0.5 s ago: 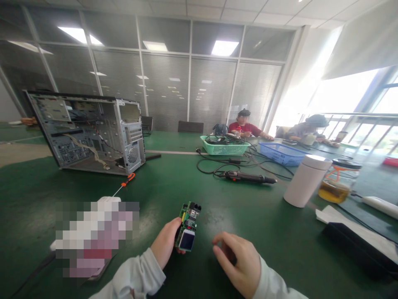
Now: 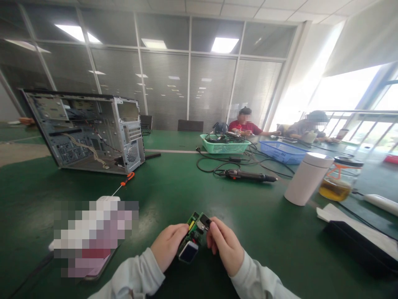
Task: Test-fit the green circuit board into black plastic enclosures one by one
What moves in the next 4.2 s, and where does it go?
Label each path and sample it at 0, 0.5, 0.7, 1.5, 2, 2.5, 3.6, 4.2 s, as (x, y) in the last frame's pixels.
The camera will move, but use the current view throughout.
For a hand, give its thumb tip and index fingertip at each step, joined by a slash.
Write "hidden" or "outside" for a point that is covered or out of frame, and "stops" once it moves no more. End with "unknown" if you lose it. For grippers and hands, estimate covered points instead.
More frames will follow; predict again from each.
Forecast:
green circuit board with display: (193, 238) (193, 247) (200, 231) (200, 227) (203, 228) stops
left hand: (188, 223)/(194, 241) (192, 227)/(195, 253) (188, 215)/(201, 230) (190, 216)/(191, 216) (195, 227)/(195, 217) (194, 229)/(195, 218) (194, 228)/(195, 221) (194, 227)/(193, 227)
right hand: (210, 222)/(208, 238) (209, 225)/(204, 234) (217, 214)/(210, 227) (209, 227)/(204, 216) (202, 235)/(202, 227) (202, 236)/(203, 226) (201, 236)/(201, 227) (202, 233)/(201, 233)

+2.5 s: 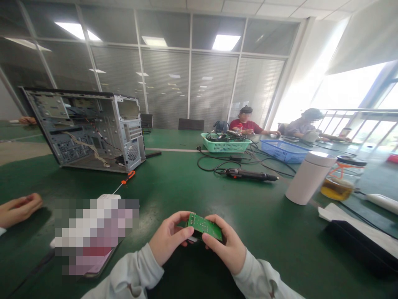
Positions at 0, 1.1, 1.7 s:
left hand: (195, 227)/(195, 217) (195, 227)/(195, 220) (195, 225)/(194, 226)

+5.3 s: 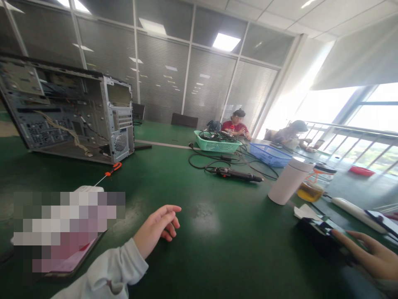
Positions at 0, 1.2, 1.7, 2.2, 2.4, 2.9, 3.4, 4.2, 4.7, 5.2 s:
green circuit board with display: hidden (317, 229) (321, 232) (288, 222) (223, 225) (187, 222) hidden hidden (195, 219) (196, 222)
black plastic enclosure: (319, 238) (314, 236) (318, 237) (286, 229) (219, 229) (186, 221) (199, 224) (200, 225) (202, 217) (203, 221)
left hand: (177, 211)/(180, 212) (177, 212)/(180, 210) (177, 213)/(180, 212) (177, 213)/(180, 213) (173, 211)/(178, 210) (171, 207)/(179, 209) (183, 223)/(184, 212) (183, 220)/(183, 211) (182, 224)/(181, 213) (182, 225)/(181, 218)

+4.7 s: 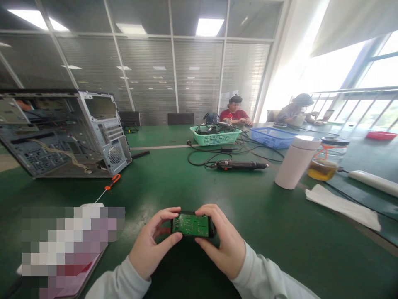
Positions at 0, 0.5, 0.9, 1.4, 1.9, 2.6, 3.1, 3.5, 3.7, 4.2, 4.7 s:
green circuit board with display: (192, 225) (194, 228) (190, 227) (187, 235) (163, 215) (164, 216) (164, 215) (165, 215) (166, 215) (169, 221) (183, 239)
black plastic enclosure: (193, 226) (195, 230) (197, 237) (195, 244) (200, 242) (208, 219) (211, 211) (290, 213) (299, 217) (337, 237) (337, 237)
left hand: (180, 233)/(178, 220) (179, 234)/(178, 225) (177, 227)/(176, 224) (187, 242)/(189, 237) (160, 214)/(174, 216) (161, 213)/(176, 215) (160, 213)/(175, 215) (160, 215)/(175, 215) (160, 214)/(175, 213) (163, 217)/(178, 225) (172, 222)/(181, 233)
right hand: (203, 238)/(198, 217) (197, 240)/(200, 219) (195, 241)/(200, 227) (197, 240)/(196, 235) (204, 220)/(191, 224) (214, 213)/(195, 222) (213, 220)/(218, 204) (278, 214)/(283, 203) unknown

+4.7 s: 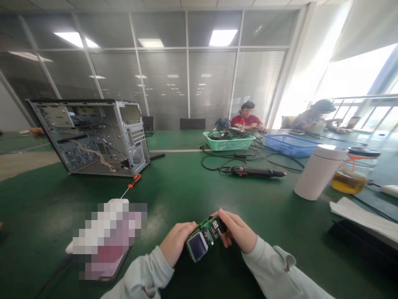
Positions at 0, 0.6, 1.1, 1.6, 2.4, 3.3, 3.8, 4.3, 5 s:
green circuit board with display: (205, 237) (207, 246) (207, 243) (213, 231) (217, 236) (217, 238) (216, 236) (218, 238) (219, 236)
left hand: (195, 219)/(202, 231) (194, 215)/(204, 225) (193, 222)/(202, 219) (194, 221)/(200, 215) (195, 224)/(201, 217) (198, 231)/(203, 220) (197, 228)/(202, 220) stops
right hand: (217, 208)/(211, 220) (209, 221)/(205, 236) (208, 235)/(207, 235) (214, 224)/(214, 222) (215, 224)/(211, 226) (215, 225)/(210, 227) (214, 227)/(210, 224) (216, 224)/(211, 225) (216, 222)/(212, 224)

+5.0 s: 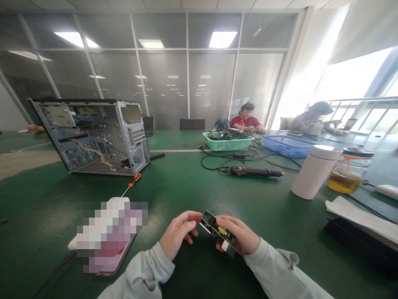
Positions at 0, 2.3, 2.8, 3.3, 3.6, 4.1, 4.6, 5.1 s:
green circuit board with display: (218, 233) hidden hidden hidden (225, 217) (207, 224) (208, 213) (208, 239)
black plastic enclosure: (364, 244) (364, 244) (299, 232) (250, 223) (226, 218) (209, 225) (209, 225) (212, 238)
left hand: (197, 222)/(203, 218) (189, 214)/(194, 213) (189, 215)/(194, 213) (190, 215)/(194, 213) (188, 213)/(193, 212) (196, 215)/(200, 215) (194, 215)/(198, 208) (193, 214)/(203, 236)

